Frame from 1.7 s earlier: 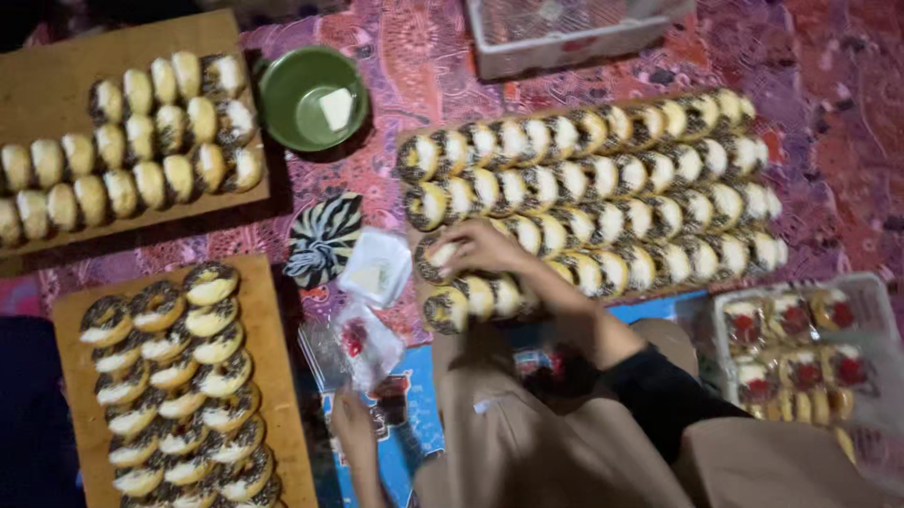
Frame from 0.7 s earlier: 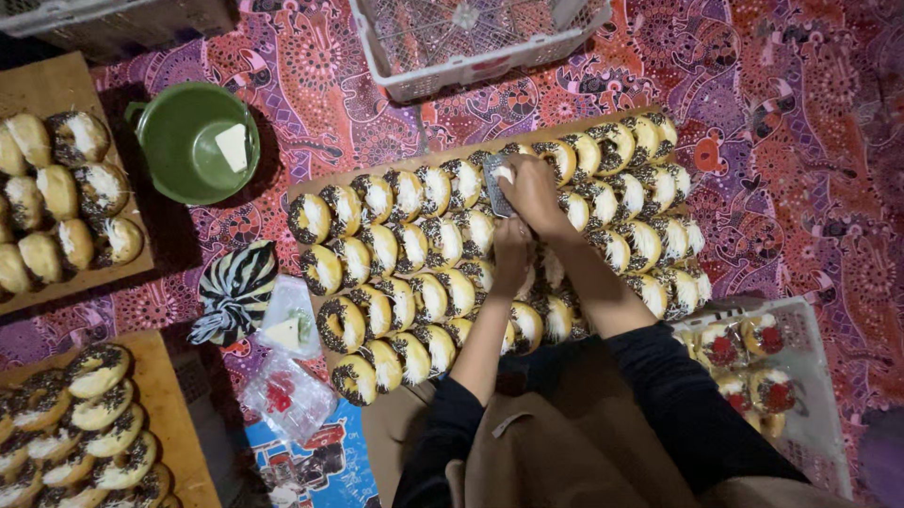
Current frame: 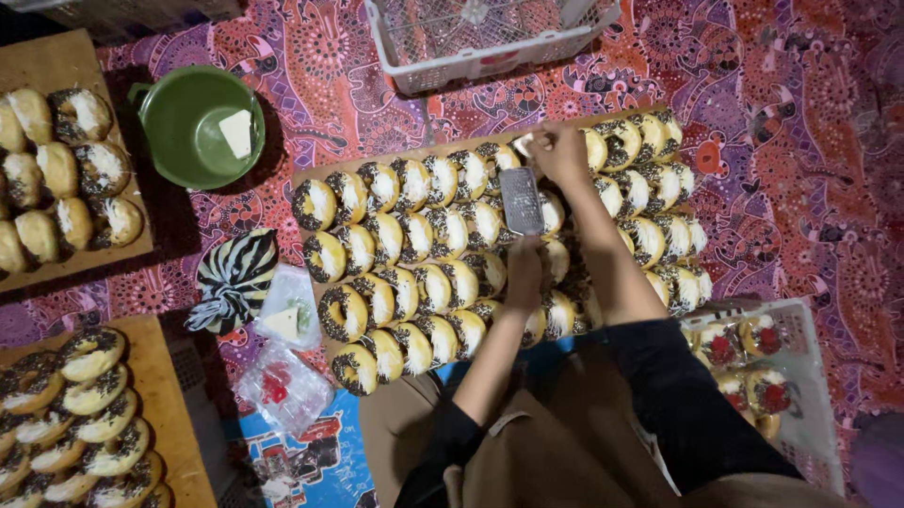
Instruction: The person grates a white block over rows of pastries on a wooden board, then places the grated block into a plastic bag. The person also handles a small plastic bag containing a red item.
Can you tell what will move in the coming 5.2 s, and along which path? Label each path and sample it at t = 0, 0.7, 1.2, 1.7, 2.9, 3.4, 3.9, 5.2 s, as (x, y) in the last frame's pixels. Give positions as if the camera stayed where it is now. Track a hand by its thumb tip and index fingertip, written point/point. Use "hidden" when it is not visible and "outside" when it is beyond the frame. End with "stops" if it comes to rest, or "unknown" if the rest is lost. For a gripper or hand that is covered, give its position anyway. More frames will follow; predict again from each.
small metal hand grater: (521, 202) (508, 178) (508, 171) (522, 177) (520, 203) (541, 186) (534, 184) (566, 200)
small white cheese stub: (524, 144) (510, 178) (509, 173) (525, 174) (507, 156) (542, 153) (533, 159) (571, 139)
left hand: (530, 234)/(535, 255) (523, 209)/(531, 226) (523, 206)/(531, 221) (530, 210)/(539, 224) (528, 235)/(537, 250) (557, 214)/(562, 228) (547, 210)/(559, 229) (576, 232)/(585, 249)
right hand: (520, 138)/(524, 129) (515, 185)/(503, 161) (511, 184)/(502, 157) (521, 186)/(526, 166) (501, 151)/(498, 146) (554, 164)/(543, 150) (533, 152)/(525, 143) (569, 140)/(569, 133)

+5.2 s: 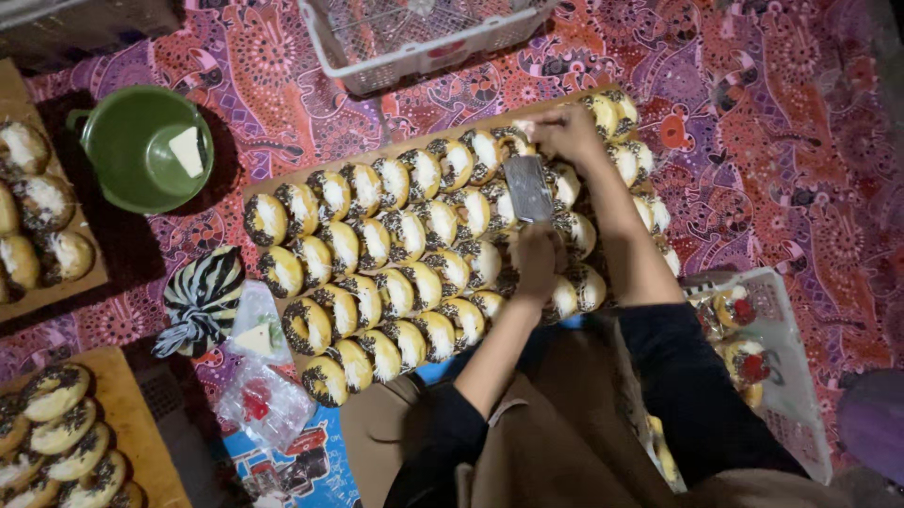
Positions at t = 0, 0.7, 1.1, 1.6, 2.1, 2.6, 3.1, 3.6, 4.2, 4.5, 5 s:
small metal hand grater: (527, 189) (527, 184) (526, 154) (526, 177) (541, 146) (545, 159) (545, 160) (541, 154) (552, 160) (506, 188) (313, 496)
left hand: (541, 221)/(550, 237) (543, 213)/(544, 228) (540, 178)/(551, 197) (542, 211)/(555, 227) (558, 174)/(563, 194) (555, 194)/(559, 203) (556, 194)/(560, 205) (553, 183)/(555, 200) (570, 192)/(569, 205) (512, 247)/(516, 268) (327, 493)/(331, 496)
right hand: (522, 128)/(521, 120) (507, 131)/(506, 125) (531, 149)/(527, 147) (520, 128)/(508, 126) (553, 134)/(540, 130) (538, 123)/(531, 121) (540, 122)/(535, 120) (533, 127)/(528, 127) (549, 116)/(545, 109) (606, 68)/(589, 59) (268, 335)/(269, 323)

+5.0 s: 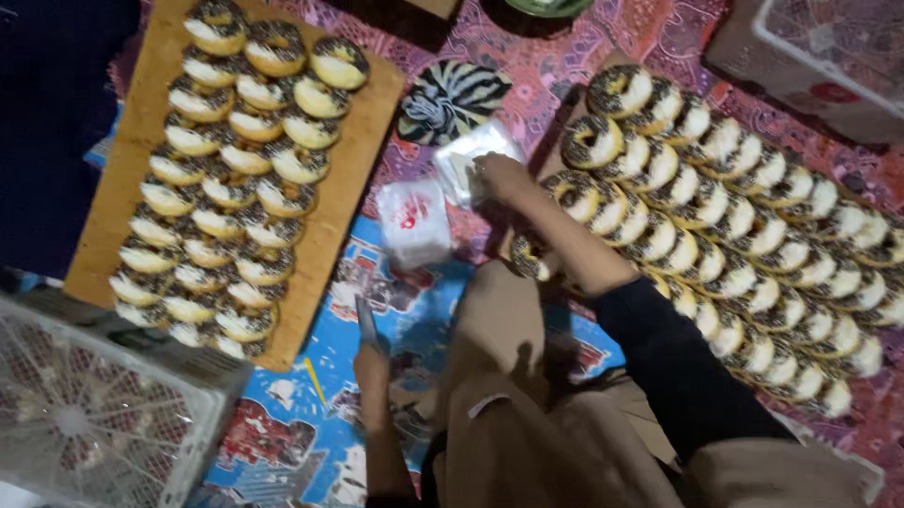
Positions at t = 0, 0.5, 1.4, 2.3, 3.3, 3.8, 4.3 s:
small metal hand grater: (366, 322) (369, 333) (446, 213) (867, 252) (844, 289) (852, 271) (872, 284)
larger white cheese wedge: (463, 172) (453, 153) (696, 313) outside outside outside outside
left hand: (381, 329)/(375, 334) (385, 355)/(382, 361) (435, 254)/(426, 259) (857, 288)/(848, 308) (814, 314)/(816, 332) (834, 303)/(838, 316) (846, 302)/(865, 309)
right hand: (468, 176)/(470, 167) (444, 172)/(442, 137) (685, 309)/(668, 310) (900, 240)/outside outside outside outside

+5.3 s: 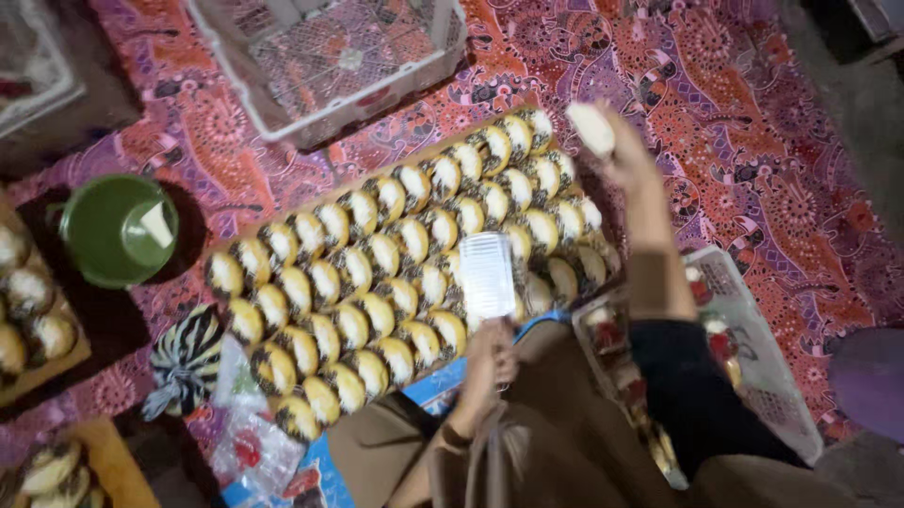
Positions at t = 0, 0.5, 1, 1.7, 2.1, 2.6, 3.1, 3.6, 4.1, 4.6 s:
small metal hand grater: (487, 277) (354, 466) (250, 423) (239, 364) stops
larger white cheese wedge: (590, 130) (368, 487) (260, 428) (247, 376) stops
clear pack of red-printed bags: (254, 450) (254, 450) (254, 450) (265, 446) (291, 496) (465, 507) (440, 501) outside outside outside
left hand: (492, 325)/(504, 338) (377, 503)/(397, 495) (263, 414)/(293, 419) (275, 428)/(260, 485) (304, 485)/(282, 489) (441, 505)/(411, 482) (417, 454)/(410, 416) (411, 464)/(440, 429) (416, 429)/(441, 416) (416, 437)/(438, 426)
right hand: (597, 95)/(572, 100) (369, 488)/(363, 464) (439, 437)/(426, 419) (459, 394)/(453, 383) (455, 382)/(447, 374) (477, 473)/(458, 446) outside outside outside outside

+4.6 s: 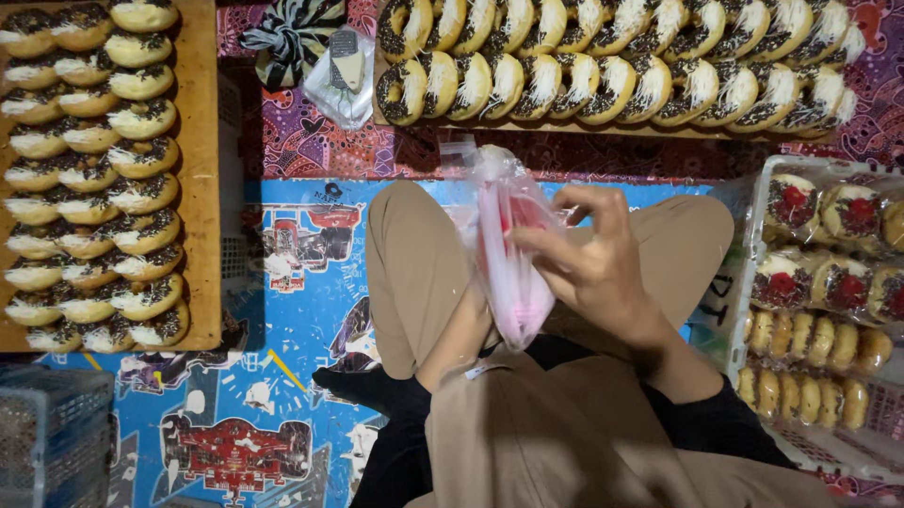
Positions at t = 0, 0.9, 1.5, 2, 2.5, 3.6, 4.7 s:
clear pack of red-printed bags: (507, 247) (498, 248) (494, 252) (482, 224) (456, 211) (300, 153) (300, 153)
stack of red-printed plastic bags: hidden hidden hidden hidden (581, 164) (412, 217) (287, 288)
single clear plastic bag: hidden hidden hidden hidden hidden (551, 229) (481, 163)
left hand: (499, 199)/(528, 202) (518, 204)/(538, 196) (483, 207)/(530, 202) (478, 203)/(505, 189) (420, 208)/(429, 194) (404, 241)/(401, 232) (283, 317)/(275, 309)
right hand: (533, 257)/(521, 234) (503, 261)/(502, 225) (490, 262)/(500, 229) (499, 232)/(501, 218) (621, 197)/(629, 184) (537, 228)/(550, 220) (482, 187)/(478, 174)

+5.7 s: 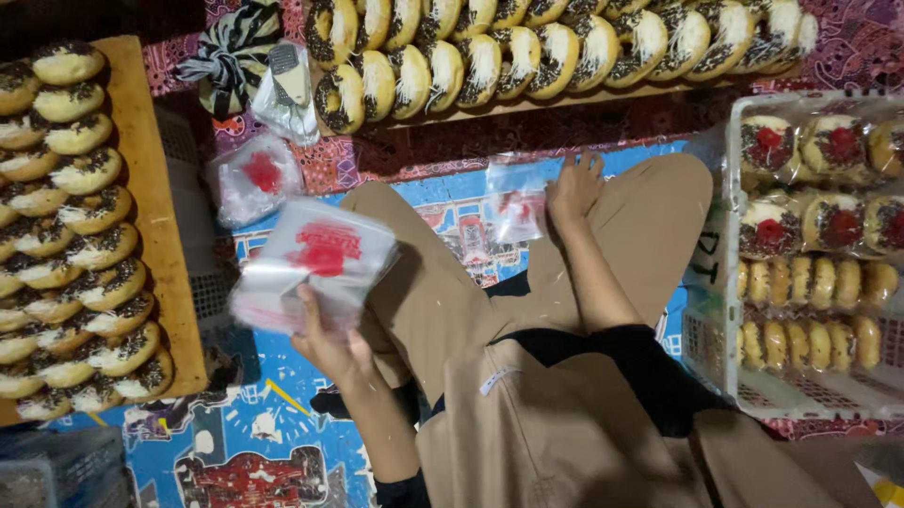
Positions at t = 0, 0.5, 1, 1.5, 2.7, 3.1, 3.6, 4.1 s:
stack of red-printed plastic bags: (316, 264) (449, 225) (500, 245) (511, 244) (520, 209) (518, 195) stops
left hand: (306, 293)/(304, 285) (436, 234)/(434, 226) (467, 212)/(476, 203) (477, 226)/(489, 226) (519, 229)/(501, 209) (532, 182)/(532, 193) (556, 211)/(566, 202) (287, 202)/(296, 196)
right hand: (543, 162)/(557, 150) (514, 193)/(508, 169) (512, 227)/(540, 168) (497, 263)/(502, 249) (514, 196)/(512, 173) (527, 214)/(521, 205) (538, 229)/(531, 190) (373, 174)/(363, 107)

